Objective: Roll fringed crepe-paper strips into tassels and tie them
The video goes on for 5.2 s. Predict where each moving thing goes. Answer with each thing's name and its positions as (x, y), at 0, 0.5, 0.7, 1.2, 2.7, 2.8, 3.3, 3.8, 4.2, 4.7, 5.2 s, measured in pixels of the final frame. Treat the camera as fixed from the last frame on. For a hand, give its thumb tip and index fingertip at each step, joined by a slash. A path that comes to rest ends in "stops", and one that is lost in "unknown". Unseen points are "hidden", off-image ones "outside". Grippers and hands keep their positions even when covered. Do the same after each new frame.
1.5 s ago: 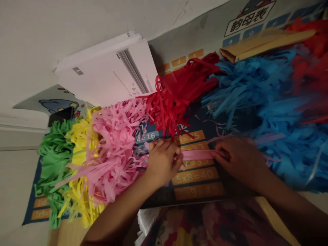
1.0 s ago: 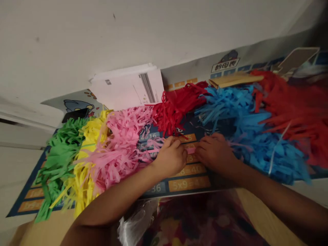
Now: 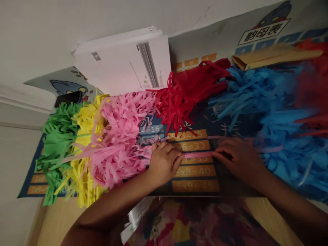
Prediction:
pink fringed crepe-paper strip: (198, 155) (198, 155) (199, 156) (197, 160) outside outside (213, 228) (200, 180) (185, 164) (199, 207) (214, 219)
left hand: (183, 155)/(180, 157) (190, 161)/(191, 158) (195, 158)/(190, 157) (184, 163)/(186, 161) (206, 231)/(219, 229) (206, 216)/(215, 215) (207, 199)/(216, 192) (208, 191)/(210, 188) (201, 188)/(204, 186) (205, 192)/(213, 188) (211, 187)/(211, 186)
right hand: (212, 150)/(215, 154) (206, 156)/(205, 158) (205, 152)/(207, 158) (215, 160)/(208, 160) (215, 228)/(207, 217) (214, 228)/(210, 213) (208, 198)/(214, 185) (209, 179)/(214, 182) (212, 181)/(213, 187) (214, 183)/(216, 188) (215, 181)/(218, 184)

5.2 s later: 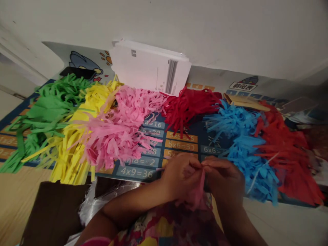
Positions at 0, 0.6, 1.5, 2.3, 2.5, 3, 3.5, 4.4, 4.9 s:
pink fringed crepe-paper strip: (198, 191) (190, 177) (184, 177) (187, 177) (187, 178) (189, 177) (192, 178) (202, 166) (201, 172)
left hand: (200, 167)/(199, 169) (199, 160)/(195, 167) (199, 161)/(200, 162) (201, 168)/(202, 168) (202, 169)/(202, 169) (205, 172)/(203, 170) (205, 175)/(206, 171) (205, 166)/(209, 168) (198, 164)/(206, 164)
right hand: (202, 165)/(205, 166) (229, 138)/(227, 136) (206, 163)/(202, 162) (204, 168)/(200, 166) (203, 168)/(199, 165) (205, 169)/(200, 167) (207, 173)/(204, 169) (241, 160)/(234, 156) (297, 145)/(293, 145)

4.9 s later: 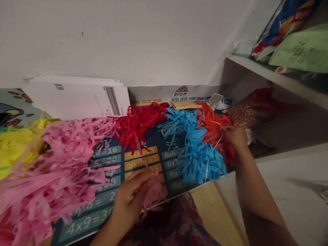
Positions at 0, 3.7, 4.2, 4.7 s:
yellow fringed crepe-paper strip: hidden (14, 191) (17, 193) outside
left hand: (150, 180)/(156, 176) (5, 191)/(14, 188) (22, 180)/(19, 183) outside

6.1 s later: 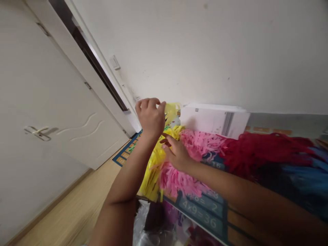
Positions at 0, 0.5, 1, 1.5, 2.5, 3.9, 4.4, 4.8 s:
yellow fringed crepe-paper strip: (167, 115) (225, 143) (266, 213) (267, 219) (263, 218) (260, 207) (262, 205) (259, 203)
left hand: (160, 106)/(165, 104) (218, 150)/(228, 143) (275, 234)/(285, 229) outside/(271, 231) (242, 199)/(238, 200) (244, 192)/(237, 197) (247, 205)/(252, 206) (250, 200)/(249, 203)
right hand: (164, 145)/(159, 135) (217, 153)/(210, 144) outside outside (283, 215)/(288, 226) (286, 212)/(294, 229) (286, 216)/(279, 222) (278, 210)/(277, 213)

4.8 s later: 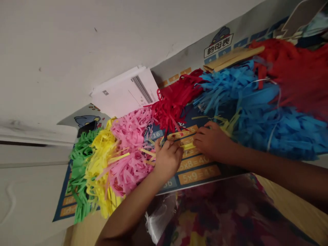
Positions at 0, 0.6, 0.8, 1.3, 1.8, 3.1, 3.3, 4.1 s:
yellow fringed crepe-paper strip: (188, 146) (189, 146) (189, 146) (189, 146) (188, 146) (193, 146) (191, 147) (212, 197)
left hand: (182, 150)/(183, 152) (176, 147)/(175, 151) (176, 147)/(175, 151) (184, 151)/(184, 149) (185, 148)/(184, 148) (190, 153)/(190, 150) (187, 152)/(188, 149) (206, 171)/(211, 168)
right hand: (197, 142)/(198, 144) (201, 142)/(204, 143) (201, 140)/(204, 143) (197, 145)/(201, 148) (191, 145)/(194, 147) (198, 145)/(201, 148) (197, 149)/(201, 152) (209, 166)/(208, 160)

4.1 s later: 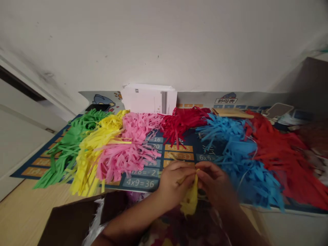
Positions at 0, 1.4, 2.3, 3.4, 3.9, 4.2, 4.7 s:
yellow fringed crepe-paper strip: (191, 195) (179, 186) (181, 185) (191, 193) (184, 186) (183, 181) (187, 179)
left hand: (193, 173)/(197, 173) (186, 162)/(182, 169) (188, 162)/(187, 170) (200, 176)/(198, 184) (193, 167)/(194, 174) (193, 167)/(196, 172) (193, 170)/(194, 171)
right hand: (196, 171)/(196, 169) (227, 142)/(223, 143) (226, 141)/(225, 143) (203, 166)/(201, 163) (204, 164)/(202, 164) (199, 169)/(198, 170) (197, 172)/(195, 172)

